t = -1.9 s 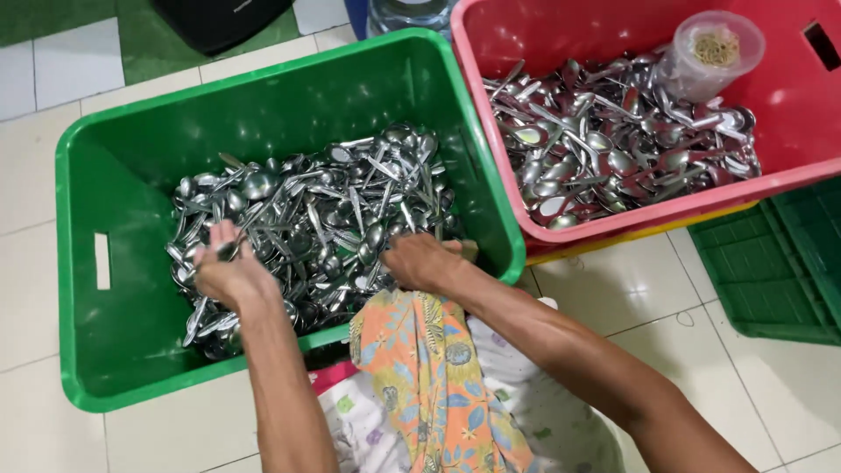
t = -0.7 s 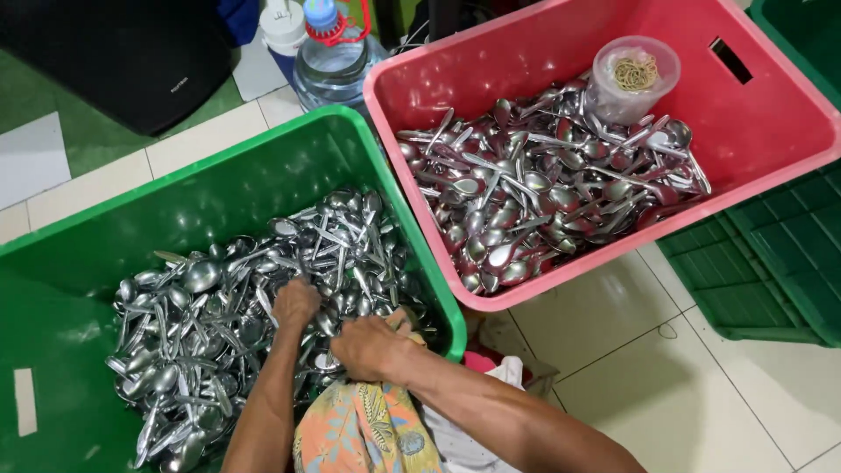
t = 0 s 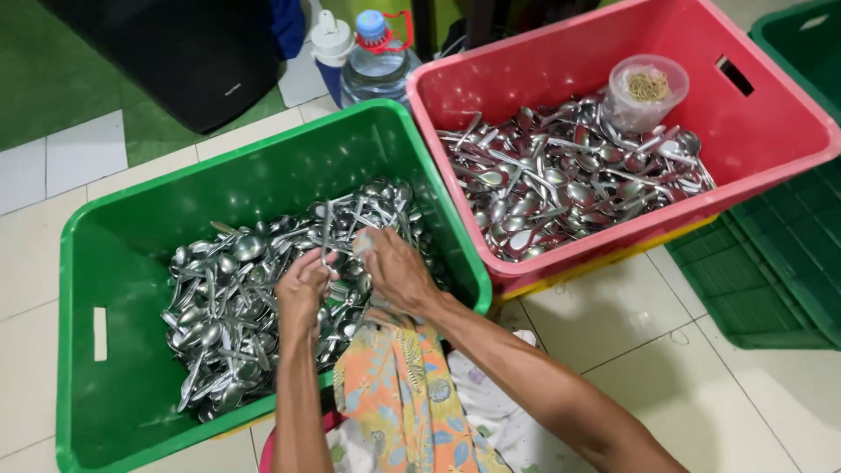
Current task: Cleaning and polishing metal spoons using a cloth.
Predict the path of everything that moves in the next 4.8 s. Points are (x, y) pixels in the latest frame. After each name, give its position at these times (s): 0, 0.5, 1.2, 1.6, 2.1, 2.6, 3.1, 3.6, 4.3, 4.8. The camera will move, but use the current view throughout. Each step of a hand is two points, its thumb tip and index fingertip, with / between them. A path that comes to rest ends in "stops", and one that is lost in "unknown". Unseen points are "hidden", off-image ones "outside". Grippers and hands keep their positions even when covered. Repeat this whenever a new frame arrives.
orange floral cloth: (401, 392) (399, 402) (401, 387) (415, 376) (401, 391) (410, 385) (410, 405) (414, 367) stops
metal spoon: (326, 243) (327, 274) (350, 267) (366, 262) (347, 264) (367, 267) (349, 284) (419, 207) (421, 207) (418, 199)
left hand: (324, 273)/(317, 253) (346, 282)/(351, 274) (335, 294)/(341, 276) (359, 282)/(362, 265) (346, 274)/(352, 269) (367, 297)/(374, 297) (339, 298)/(349, 294) (391, 299)/(388, 275) (375, 290)/(373, 274) (362, 263)/(377, 285)
right hand: (367, 258)/(363, 239) (339, 276)/(321, 265) (367, 238)/(352, 232) (380, 228)/(378, 228) (382, 231)/(369, 221) (392, 217)/(382, 208) (367, 287)/(341, 269) (408, 209)/(410, 212) (401, 203)/(402, 201) (404, 200)/(404, 200)

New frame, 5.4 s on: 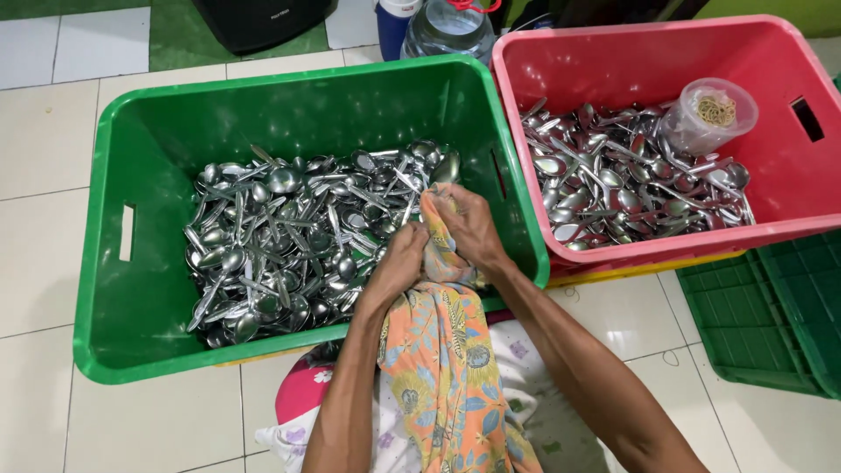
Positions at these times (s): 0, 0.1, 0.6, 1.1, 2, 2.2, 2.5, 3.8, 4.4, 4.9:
orange floral cloth: (443, 348) (443, 349) (448, 356) (445, 353) (448, 351) (448, 351) (448, 351) (446, 339) (442, 328) (444, 340)
metal spoon: (436, 191) (436, 194) (416, 208) (416, 204) (414, 195) (421, 195) (424, 195) (414, 197) (417, 221) (436, 234)
left hand: (424, 233)/(434, 240) (421, 230)/(433, 236) (415, 233)/(427, 238) (412, 236)/(424, 245) (399, 226)/(411, 221) (411, 229)/(424, 227) (411, 230)/(423, 232) (402, 230)/(414, 228) (417, 235)/(426, 248) (425, 240)/(442, 254)
right hand: (426, 200)/(430, 208) (427, 200)/(431, 211) (430, 193)/(426, 171) (429, 196)/(421, 184) (443, 191)/(433, 182) (430, 200)/(424, 184) (429, 197)/(430, 187) (487, 181)/(481, 179) (440, 194)/(447, 176) (460, 172)/(464, 200)

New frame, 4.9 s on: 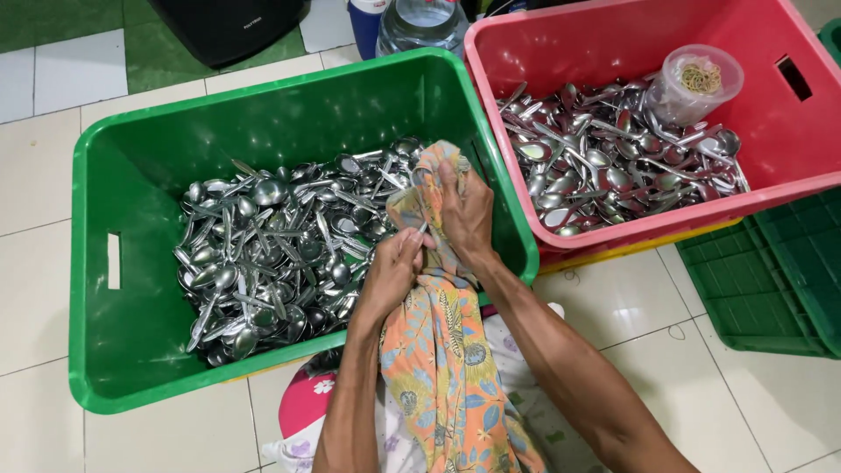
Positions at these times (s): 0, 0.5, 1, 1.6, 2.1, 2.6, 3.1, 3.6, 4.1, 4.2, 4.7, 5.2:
metal spoon: (423, 229) (397, 190) (390, 198) (383, 217) (356, 232) (369, 238) (413, 228) (379, 191) (401, 182) (385, 192) (394, 242) (420, 226)
left hand: (414, 236)/(432, 248) (395, 222)/(413, 229) (394, 221)/(397, 224) (362, 210)/(339, 201) (311, 217)/(320, 206) (357, 235)/(361, 223) (406, 238)/(412, 229) (370, 231)/(375, 219) (386, 222)/(383, 209) (372, 223)/(359, 191) (381, 250)/(377, 254) (411, 238)/(427, 249)
right hand: (442, 164)/(449, 192) (423, 190)/(421, 210) (410, 194)/(412, 201) (406, 231)/(405, 236) (399, 247)/(410, 247) (462, 163)/(442, 189) (426, 183)/(434, 195) (433, 185)/(430, 196) (408, 223)/(409, 218) (404, 235)/(400, 226) (415, 221)/(417, 222) (413, 204)/(427, 192)

